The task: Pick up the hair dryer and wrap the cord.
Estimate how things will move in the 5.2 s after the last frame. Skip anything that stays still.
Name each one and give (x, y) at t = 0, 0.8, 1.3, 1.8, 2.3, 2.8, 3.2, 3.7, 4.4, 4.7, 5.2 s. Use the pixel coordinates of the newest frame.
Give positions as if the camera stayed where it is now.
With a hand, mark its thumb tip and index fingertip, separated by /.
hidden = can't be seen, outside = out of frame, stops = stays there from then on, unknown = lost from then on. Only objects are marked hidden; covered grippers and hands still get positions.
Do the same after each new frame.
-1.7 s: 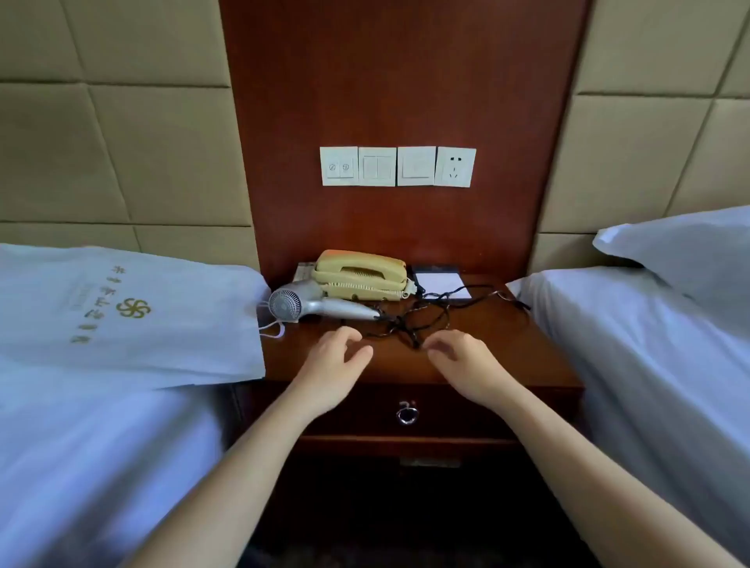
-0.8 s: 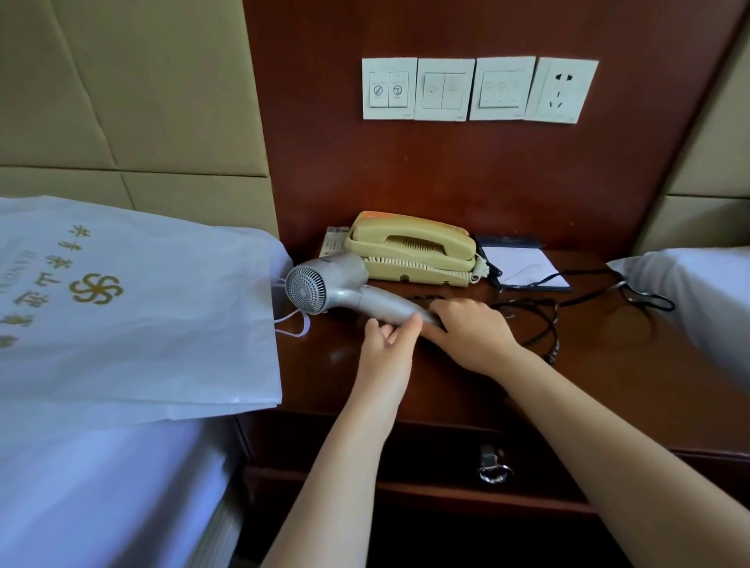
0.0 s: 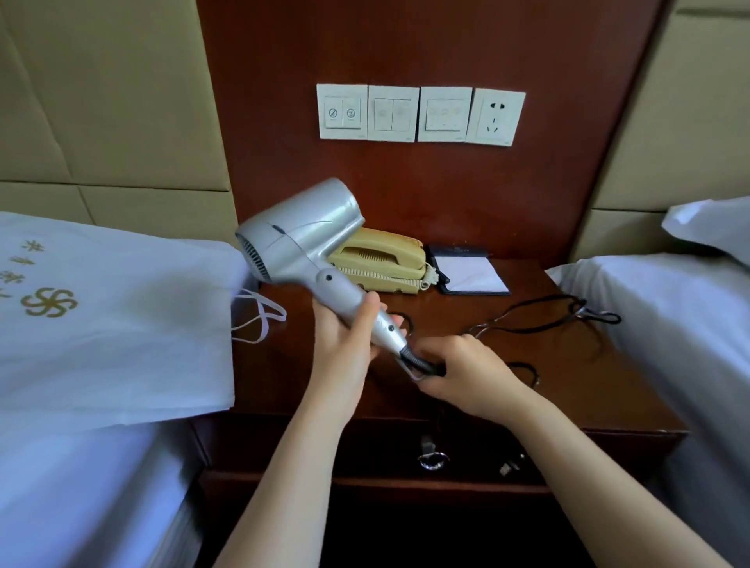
silver hair dryer with black cord: (316, 260) (280, 291) (301, 278) (275, 299) (275, 289) (263, 279) (319, 270) (479, 373) (570, 455) (584, 473) (415, 298)
left hand: (372, 293)/(359, 278) (337, 323)/(322, 319) (350, 316)/(322, 295) (328, 310)/(299, 307) (316, 300)/(289, 296) (305, 312)/(274, 293) (343, 318)/(319, 285) (440, 389)/(447, 366) (480, 438)/(482, 445) (473, 436)/(458, 480) (376, 321)/(397, 354)
right hand: (410, 374)/(428, 377) (461, 344)/(512, 382) (450, 364)/(438, 369) (405, 428)/(379, 443) (417, 364)/(432, 424) (408, 374)/(478, 402) (441, 356)/(517, 390) (493, 369)/(544, 382) (510, 350)/(558, 352) (538, 355)/(557, 364) (497, 359)/(507, 402)

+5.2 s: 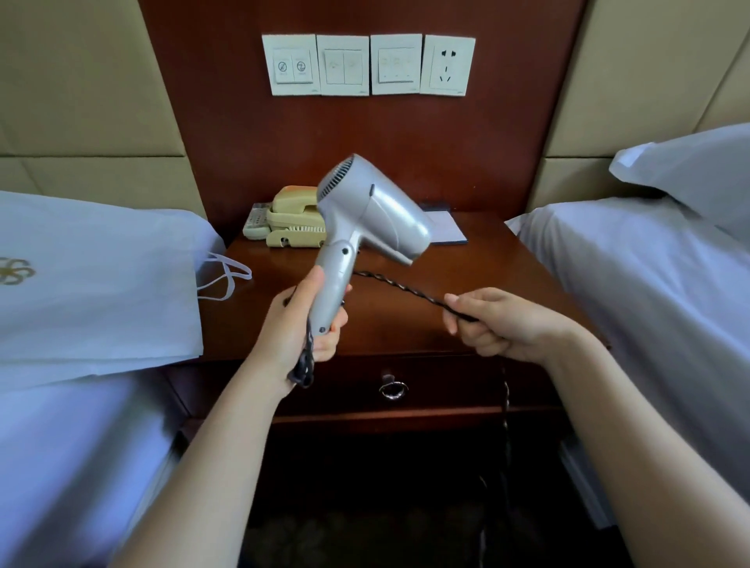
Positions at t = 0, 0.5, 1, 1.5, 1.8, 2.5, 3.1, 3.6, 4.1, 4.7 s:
silver hair dryer with black cord: (349, 228) (309, 238) (404, 245) (386, 268) (386, 270) (418, 331) (282, 216) (361, 252) (415, 257) (373, 269)
left hand: (325, 261)/(350, 293) (316, 297)/(308, 275) (377, 308)/(353, 323) (329, 282)/(334, 318) (318, 283)/(326, 312) (335, 326)/(340, 358) (260, 277)/(288, 297) (327, 290)/(332, 300) (378, 327)/(362, 327) (338, 291)/(325, 297)
right hand: (443, 293)/(451, 328) (394, 299)/(414, 319) (352, 280)/(362, 295) (383, 317)/(416, 343) (400, 282)/(443, 300) (441, 293)/(457, 308) (381, 342)/(407, 356) (391, 277)/(400, 288) (364, 291)/(370, 304) (384, 308)/(388, 310)

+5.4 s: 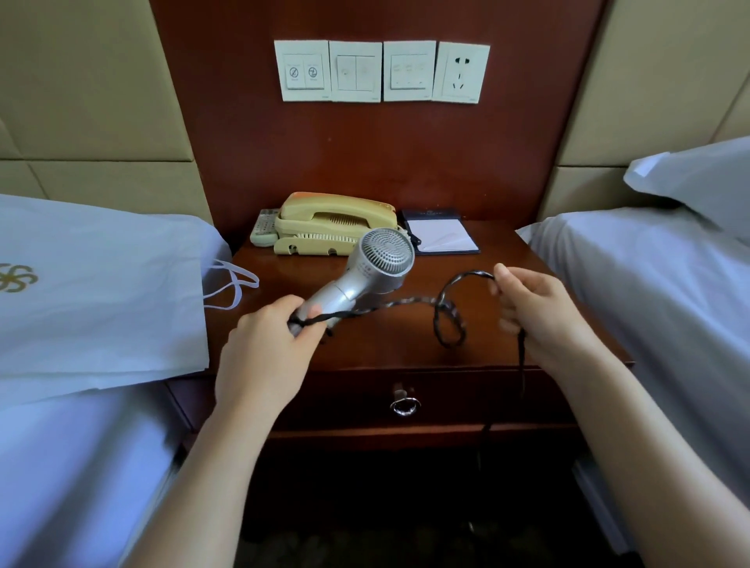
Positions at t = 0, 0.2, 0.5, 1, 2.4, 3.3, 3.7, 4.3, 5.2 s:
silver hair dryer with black cord: (363, 279) (340, 277) (327, 271) (357, 271) (314, 272) (327, 280) (450, 373) (342, 250) (387, 283)
left hand: (315, 305)/(313, 324) (288, 312)/(299, 316) (287, 312)/(299, 334) (324, 296)/(331, 314) (276, 304)/(285, 311) (285, 309)/(290, 322) (362, 355)/(374, 379) (300, 309)/(336, 327) (360, 322)/(347, 313)
right hand: (495, 264)/(492, 298) (528, 268)/(524, 300) (483, 300)/(496, 334) (358, 348)/(349, 379) (411, 350)/(472, 372) (455, 291)/(465, 346) (508, 241)/(514, 282) (428, 351)/(440, 383) (398, 312)/(427, 335)

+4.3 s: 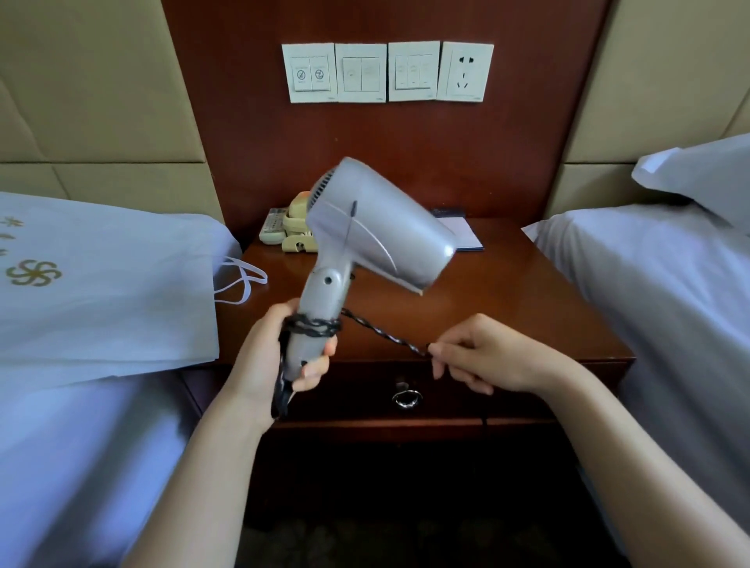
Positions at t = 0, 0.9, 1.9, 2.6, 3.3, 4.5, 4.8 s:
silver hair dryer with black cord: (346, 246) (388, 277) (381, 297) (391, 349) (439, 350) (361, 277) (389, 292)
left hand: (305, 303)/(339, 320) (363, 315)/(350, 307) (395, 349)/(372, 334) (371, 326)/(372, 350) (385, 341)/(363, 372) (323, 290)/(340, 302) (382, 309)/(365, 301)
right hand: (429, 344)/(440, 375) (397, 304)/(425, 326) (385, 290)/(397, 308) (356, 326)/(362, 316) (458, 255)/(468, 288) (394, 333)/(431, 349) (388, 298)/(389, 313)

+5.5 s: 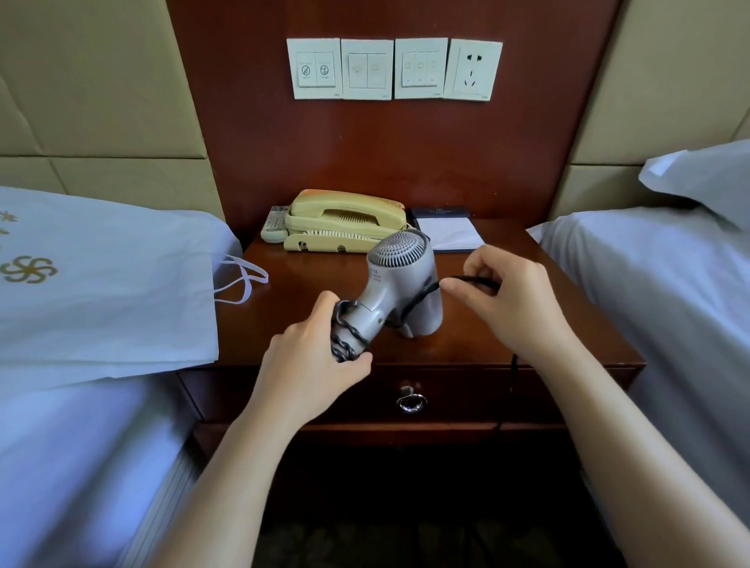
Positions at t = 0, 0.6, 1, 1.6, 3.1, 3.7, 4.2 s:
silver hair dryer with black cord: (388, 293) (443, 352) (483, 322) (451, 337) (496, 456) (497, 470) (467, 434)
left hand: (373, 348)/(344, 316) (408, 410)/(401, 381) (397, 358)/(366, 371) (419, 402)/(403, 389) (453, 422)/(403, 412) (418, 380)/(377, 414) (372, 365)/(340, 389)
right hand: (441, 282)/(469, 286) (452, 331)/(436, 325) (506, 303)/(485, 305) (459, 305)/(468, 311) (358, 383)/(392, 395) (441, 349)/(479, 372) (490, 304)/(519, 339)

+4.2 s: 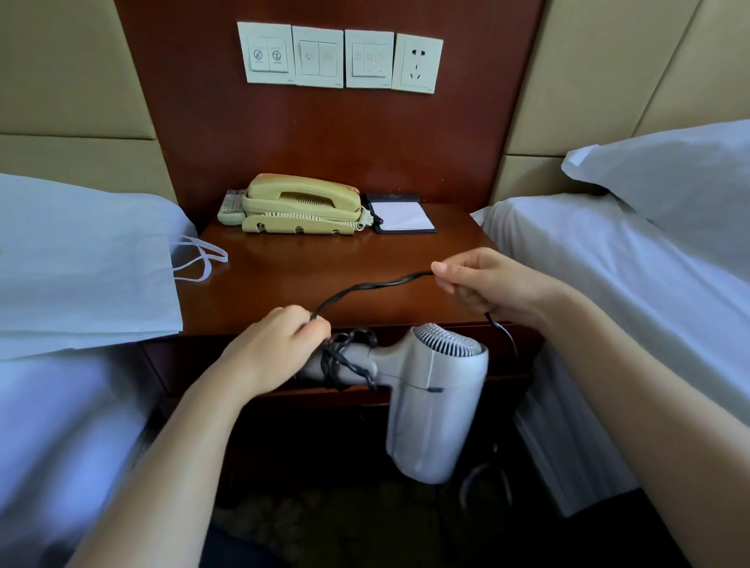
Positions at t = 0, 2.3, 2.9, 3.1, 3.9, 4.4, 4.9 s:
silver hair dryer with black cord: (410, 372) (403, 273) (349, 245) (382, 280) (451, 377) (423, 358) (441, 346)
left hand: (329, 321)/(301, 345) (330, 265)/(340, 324) (279, 255)/(293, 314) (321, 269)/(309, 322) (403, 344)/(368, 366) (351, 307)/(315, 344) (360, 301)/(328, 341)
right hand: (428, 266)/(451, 294) (412, 318)/(404, 323) (352, 352)/(372, 364) (350, 345)/(378, 349) (375, 312)/(406, 306) (453, 292)/(490, 299) (473, 285)/(491, 292)

